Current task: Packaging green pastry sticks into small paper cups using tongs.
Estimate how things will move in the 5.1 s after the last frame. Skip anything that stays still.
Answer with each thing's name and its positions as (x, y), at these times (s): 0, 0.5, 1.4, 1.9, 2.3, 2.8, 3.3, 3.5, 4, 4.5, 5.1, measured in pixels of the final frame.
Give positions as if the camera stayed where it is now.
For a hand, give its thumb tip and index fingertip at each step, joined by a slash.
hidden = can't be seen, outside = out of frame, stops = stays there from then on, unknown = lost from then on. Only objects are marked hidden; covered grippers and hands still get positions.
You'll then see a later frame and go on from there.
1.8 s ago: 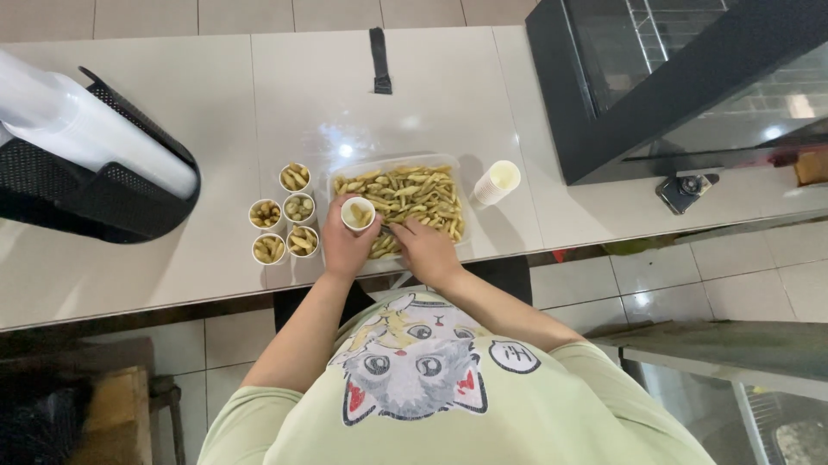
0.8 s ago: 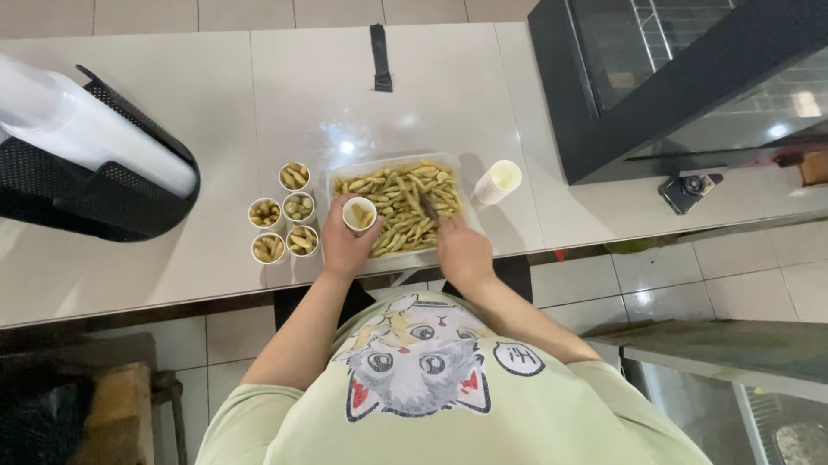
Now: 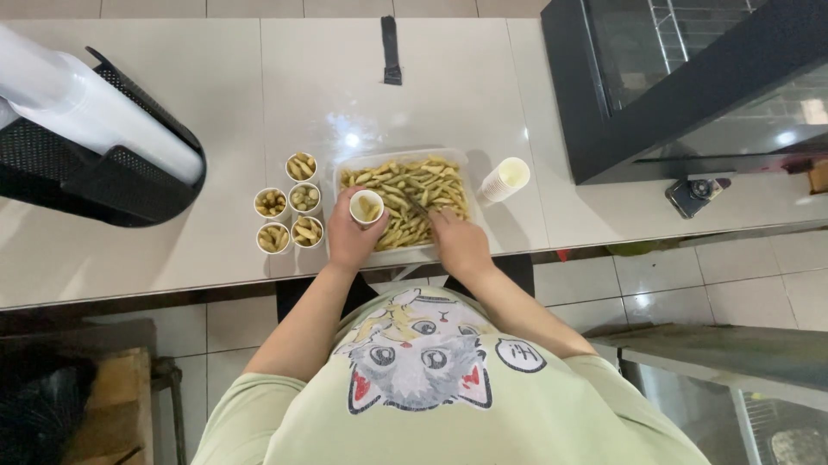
metal tongs: (419, 209) (430, 201) (422, 203) (421, 217) (414, 203) (463, 191) (401, 219) (401, 220) (449, 200) (460, 200) (438, 198)
right hand: (435, 233)/(432, 215) (441, 220)/(446, 205) (444, 219)/(439, 204) (440, 229)/(437, 218) (432, 227)/(427, 211) (467, 216)/(469, 198) (420, 244)/(416, 229) (420, 243)/(416, 229) (460, 222)/(462, 210) (462, 215)/(462, 207) (450, 214)/(453, 204)

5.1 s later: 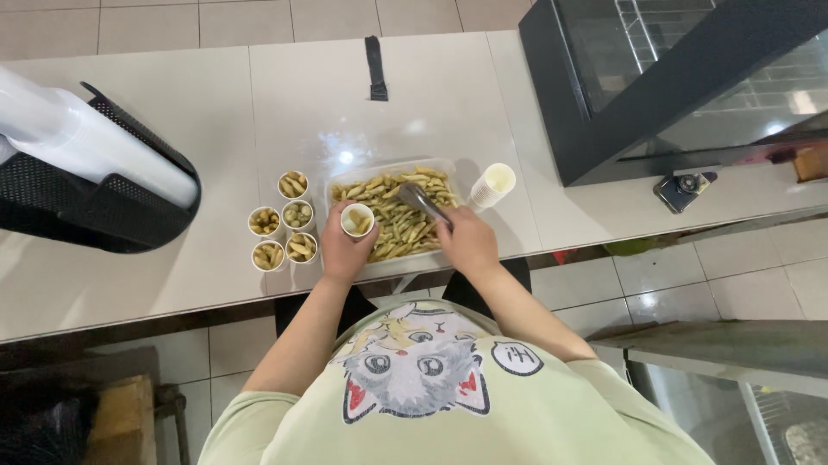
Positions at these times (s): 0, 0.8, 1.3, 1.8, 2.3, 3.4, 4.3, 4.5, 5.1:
metal tongs: (427, 205) (415, 202) (396, 220) (415, 221) (394, 235) (411, 214) (416, 194) (410, 204) (449, 195)
right hand: (439, 221)/(442, 210) (428, 211)/(429, 207) (420, 238)/(416, 221) (436, 234)/(434, 222) (410, 252)/(404, 238) (424, 236)/(424, 227) (443, 223)/(432, 204) (436, 232)/(425, 212) (459, 211)/(457, 199)

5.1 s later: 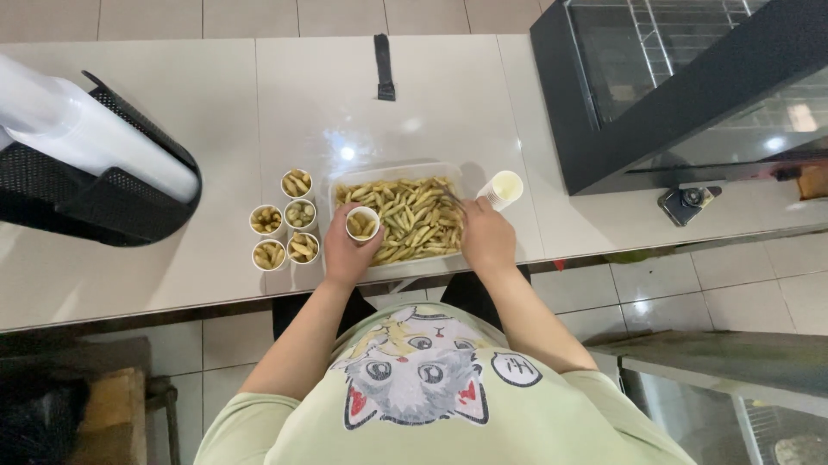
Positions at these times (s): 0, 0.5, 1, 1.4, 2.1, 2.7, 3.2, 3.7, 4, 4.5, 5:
metal tongs: (455, 200) (426, 221) (419, 253) (413, 255) (391, 248) (444, 202) (430, 201) (411, 199) (417, 197) (393, 229) (417, 240)
right hand: (465, 217)/(463, 205) (436, 242)/(431, 228) (443, 256)/(433, 246) (439, 255)/(428, 246) (404, 256)/(398, 246) (457, 218)/(457, 209) (437, 219)/(446, 203) (424, 217)/(427, 204) (436, 218)/(436, 204) (411, 246)/(411, 230) (434, 247)/(433, 237)

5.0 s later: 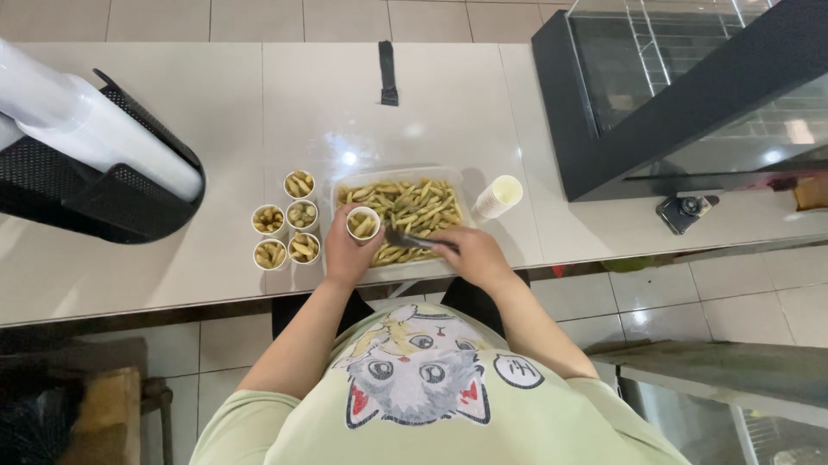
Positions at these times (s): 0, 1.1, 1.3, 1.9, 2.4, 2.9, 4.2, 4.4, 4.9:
metal tongs: (419, 242) (433, 207) (459, 193) (425, 219) (413, 217) (411, 212) (422, 202) (400, 219) (405, 210)
right hand: (436, 249)/(434, 239) (447, 228)/(449, 218) (469, 215)/(472, 204) (438, 235)/(440, 227) (427, 233)/(429, 223) (423, 226)/(427, 219) (441, 222)/(441, 208) (421, 237)/(421, 223) (426, 229)/(427, 215)

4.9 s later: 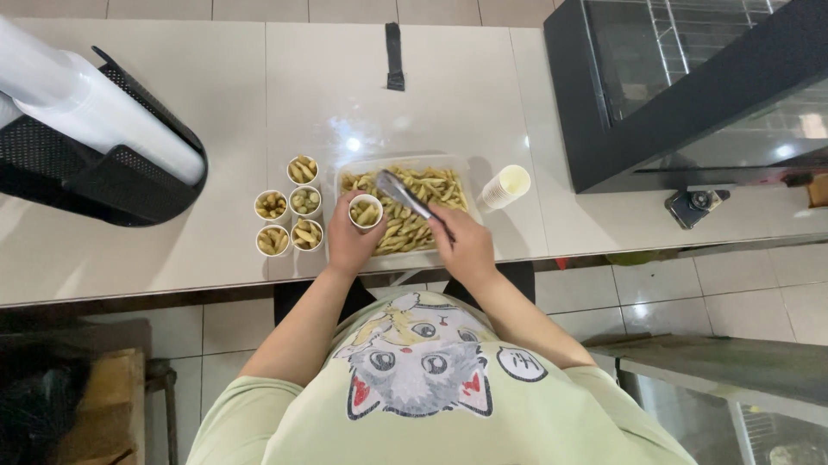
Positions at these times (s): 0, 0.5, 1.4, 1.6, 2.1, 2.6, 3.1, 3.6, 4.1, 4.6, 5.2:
metal tongs: (411, 200) (439, 206) (422, 244) (407, 237) (402, 221) (453, 191) (445, 197) (406, 209) (392, 198) (445, 194) (406, 218)
right hand: (432, 221)/(433, 207) (447, 227)/(450, 213) (446, 249)/(441, 240) (428, 245)/(420, 235) (417, 238)/(411, 224) (463, 213)/(466, 202) (454, 218)/(458, 208) (422, 227)/(423, 216) (409, 225)/(405, 207) (457, 222)/(457, 206) (421, 241)/(422, 229)

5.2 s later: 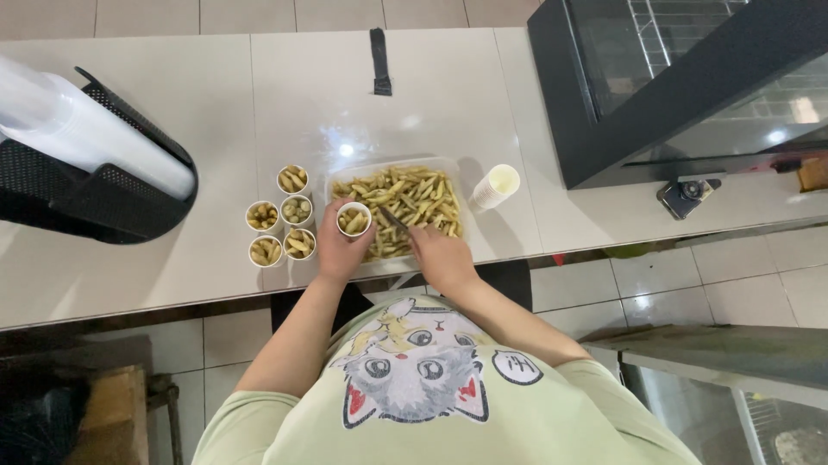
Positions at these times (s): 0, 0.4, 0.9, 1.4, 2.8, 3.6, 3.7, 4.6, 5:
metal tongs: (396, 222) (434, 196) (412, 213) (417, 212) (416, 205) (385, 225) (385, 226) (403, 232) (387, 253)
right hand: (413, 244)/(413, 233) (440, 218)/(442, 206) (429, 231)/(432, 224) (432, 228)/(433, 219) (442, 221)/(439, 208) (412, 242)/(407, 227) (412, 242)/(407, 228) (423, 243)/(422, 231) (409, 256)/(405, 250)

